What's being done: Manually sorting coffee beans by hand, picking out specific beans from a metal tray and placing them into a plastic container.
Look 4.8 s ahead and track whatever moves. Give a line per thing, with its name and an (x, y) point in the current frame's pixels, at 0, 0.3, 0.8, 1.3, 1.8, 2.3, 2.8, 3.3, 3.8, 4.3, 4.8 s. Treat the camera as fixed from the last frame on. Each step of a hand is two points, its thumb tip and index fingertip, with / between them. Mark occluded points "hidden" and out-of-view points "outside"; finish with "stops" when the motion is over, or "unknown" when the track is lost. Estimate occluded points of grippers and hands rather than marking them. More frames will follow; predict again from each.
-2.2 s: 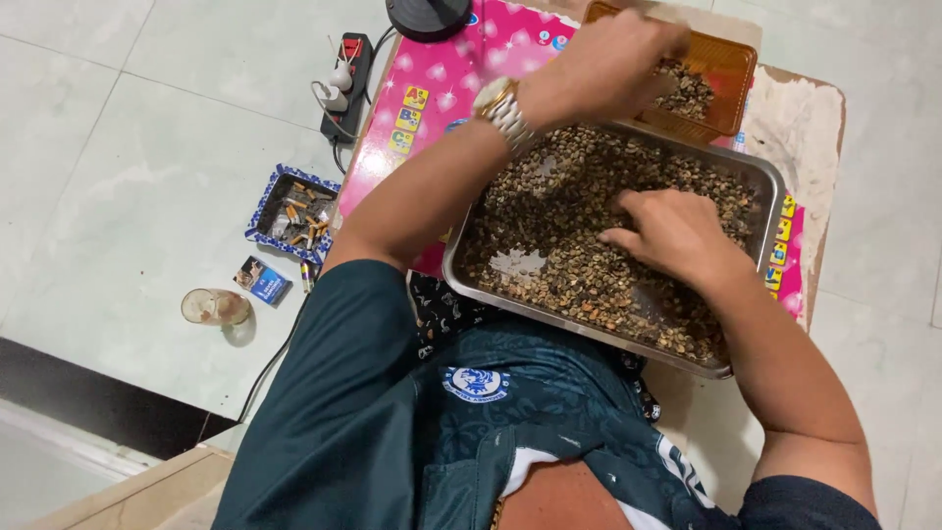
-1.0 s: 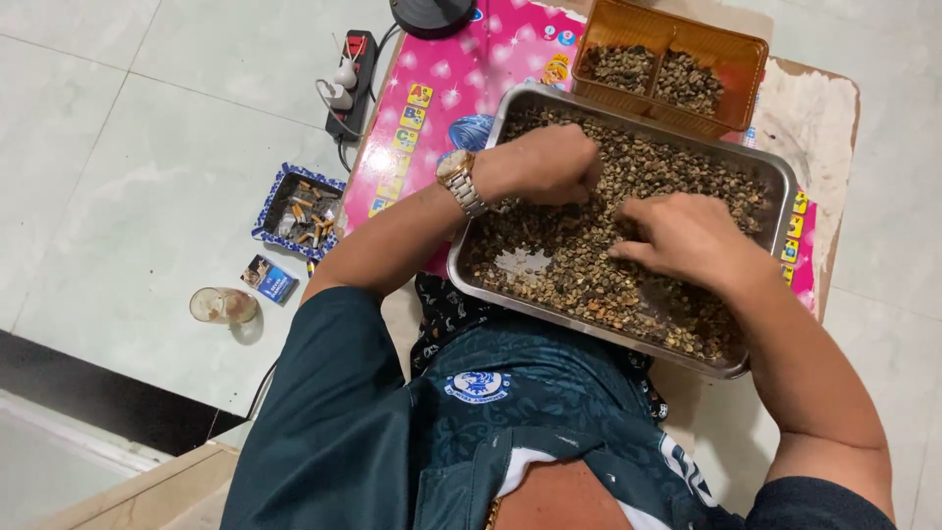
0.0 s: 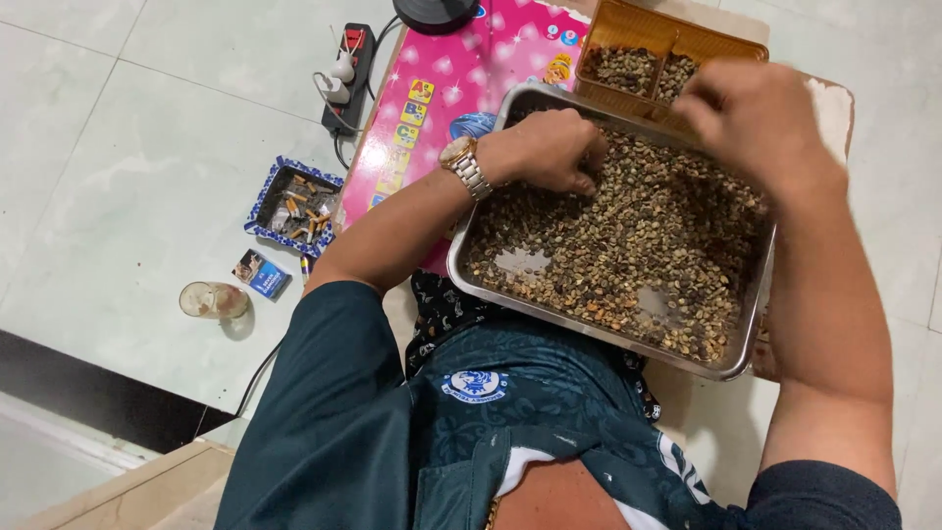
left hand: (586, 191)/(589, 173) (575, 188)/(580, 184) (586, 165)/(581, 173) (648, 61)/(653, 58) (572, 203)/(579, 194) (585, 182)/(574, 185) (593, 205)/(595, 186) (579, 192)/(590, 190) (598, 180)/(595, 178) (596, 177)/(591, 177) (653, 87)/(642, 105)
right hand: (687, 105)/(690, 106) (666, 102)/(686, 68) (621, 224)/(616, 207) (624, 209)/(623, 200) (675, 99)/(684, 57) (611, 220)/(608, 213) (655, 128)/(658, 120) (637, 174)/(643, 137) (613, 231)/(612, 222) (617, 206)/(619, 207) (619, 222)/(619, 216)

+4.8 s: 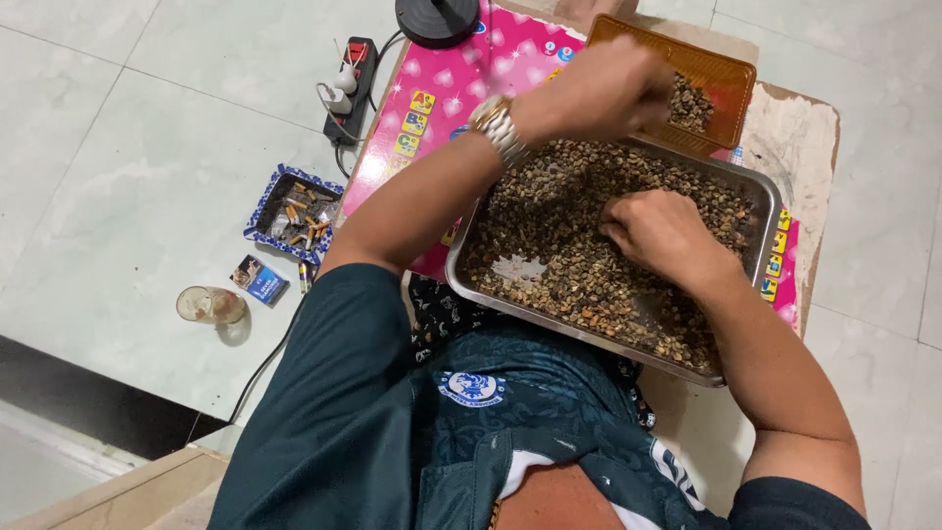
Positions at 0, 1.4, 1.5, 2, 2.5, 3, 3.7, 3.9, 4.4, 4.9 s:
left hand: (651, 102)/(640, 119) (593, 190)/(582, 194) (609, 165)/(600, 177) (659, 107)/(648, 94) (577, 219)/(577, 212) (589, 199)/(589, 196) (604, 156)/(601, 158) (590, 187)/(593, 177) (577, 212)/(573, 192) (592, 188)/(581, 186)
right hand: (615, 232)/(615, 226) (613, 237)/(622, 238) (620, 225)/(624, 228) (678, 114)/(675, 75) (617, 231)/(616, 216) (619, 206)/(618, 201) (656, 166)/(651, 167) (678, 73)/(674, 69) (610, 231)/(621, 204) (612, 211)/(614, 210)

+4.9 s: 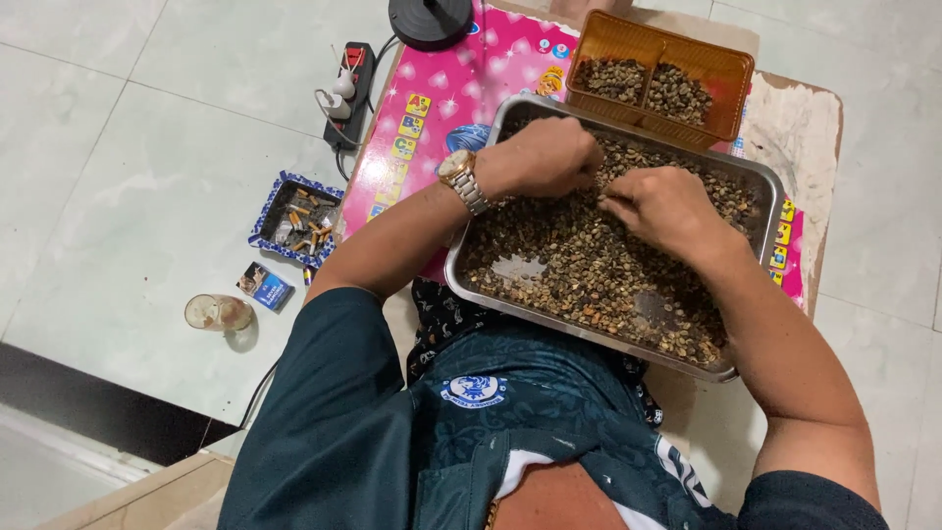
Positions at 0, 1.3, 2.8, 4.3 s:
left hand: (590, 180)/(579, 179) (579, 192)/(575, 173) (586, 124)/(595, 126) (584, 147)/(592, 160)
right hand: (610, 203)/(612, 202) (674, 65)/(683, 34) (634, 153)/(643, 140) (631, 151)/(618, 169)

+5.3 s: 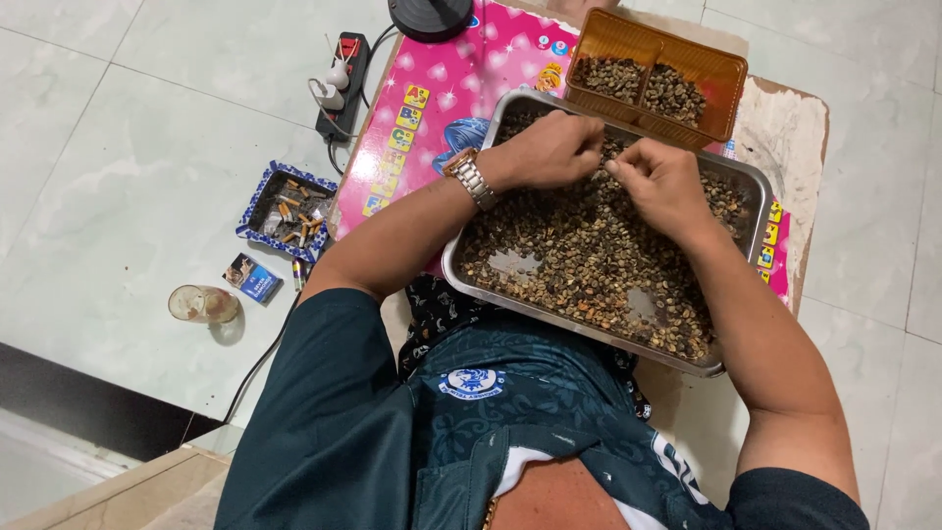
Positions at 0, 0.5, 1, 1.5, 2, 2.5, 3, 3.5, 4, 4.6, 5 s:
left hand: (591, 158)/(588, 158) (598, 178)/(585, 177) (590, 180)/(576, 180) (590, 188)/(594, 180) (594, 180)/(580, 179) (614, 146)/(582, 156) (582, 209)/(585, 198) (600, 155)/(581, 152) (588, 165)/(586, 166) (590, 185)/(581, 188) (599, 167)/(587, 172)
right hand: (614, 170)/(613, 168) (639, 147)/(631, 141) (604, 193)/(610, 189) (621, 164)/(617, 155) (603, 195)/(604, 185) (674, 152)/(665, 160) (614, 172)/(611, 168) (602, 198)/(605, 192) (647, 142)/(635, 151) (602, 200)/(605, 195) (588, 212)/(601, 211)

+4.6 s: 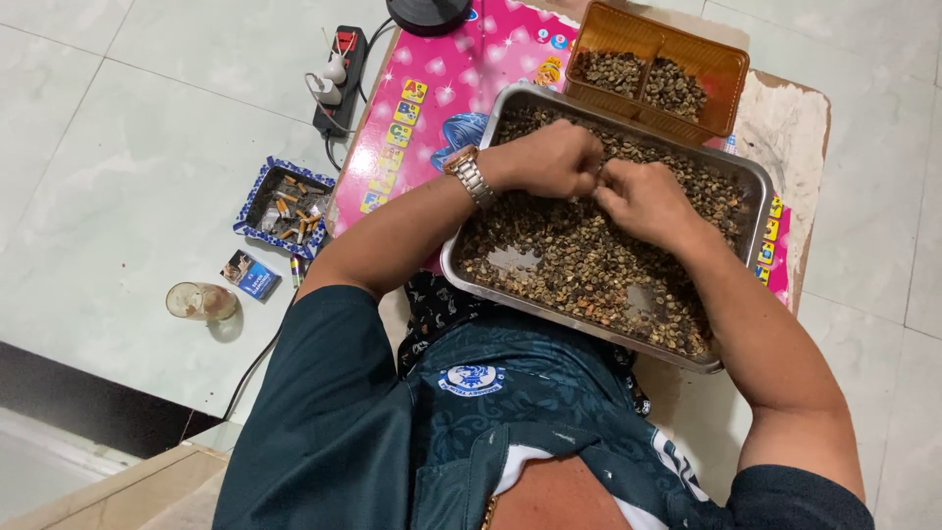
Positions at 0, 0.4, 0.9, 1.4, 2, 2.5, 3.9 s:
left hand: (592, 183)/(583, 185) (601, 164)/(589, 169) (576, 196)/(575, 196) (591, 144)/(592, 136) (578, 194)/(571, 192) (604, 147)/(589, 157) outside/(680, 23)
right hand: (603, 197)/(606, 192) (589, 209)/(602, 209) (621, 165)/(621, 173) (588, 192)/(599, 180) (627, 153)/(627, 159) (602, 187)/(607, 174) outside

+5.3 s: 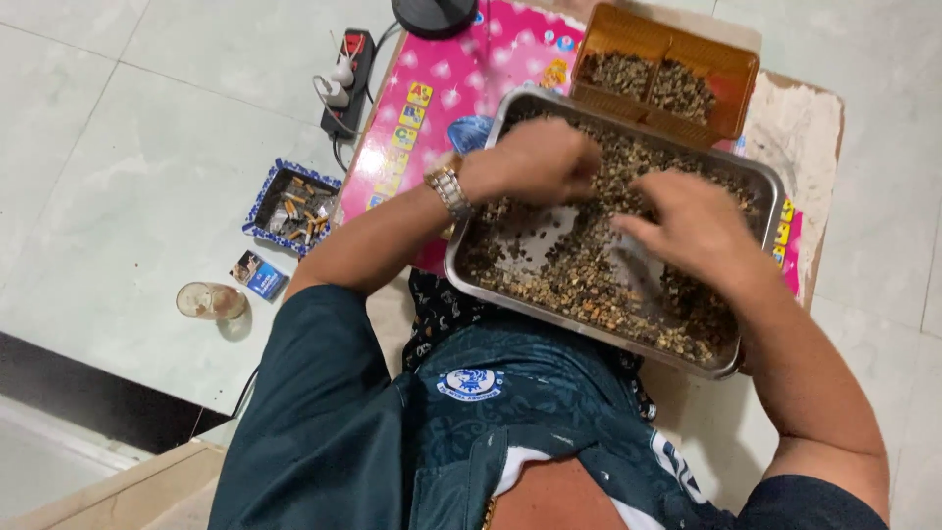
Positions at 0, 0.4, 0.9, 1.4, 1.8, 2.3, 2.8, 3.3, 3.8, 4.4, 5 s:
left hand: (582, 189)/(579, 181) (578, 202)/(588, 175) (606, 161)/(586, 164) (594, 184)/(591, 174) (600, 176)/(597, 177) (592, 179)/(592, 176) (592, 189)/(593, 186) (609, 132)/(601, 145) (584, 195)/(582, 194) (607, 124)/(588, 136) (582, 184)/(574, 188)
right hand: (622, 219)/(636, 191) (613, 216)/(627, 180) (634, 156)/(625, 166) (613, 185)/(616, 168) (624, 157)/(629, 173) (613, 191)/(615, 181) (617, 164)/(629, 172) (614, 180)/(617, 181) (617, 168)/(627, 161) (639, 146)/(637, 163) (607, 192)/(603, 186)

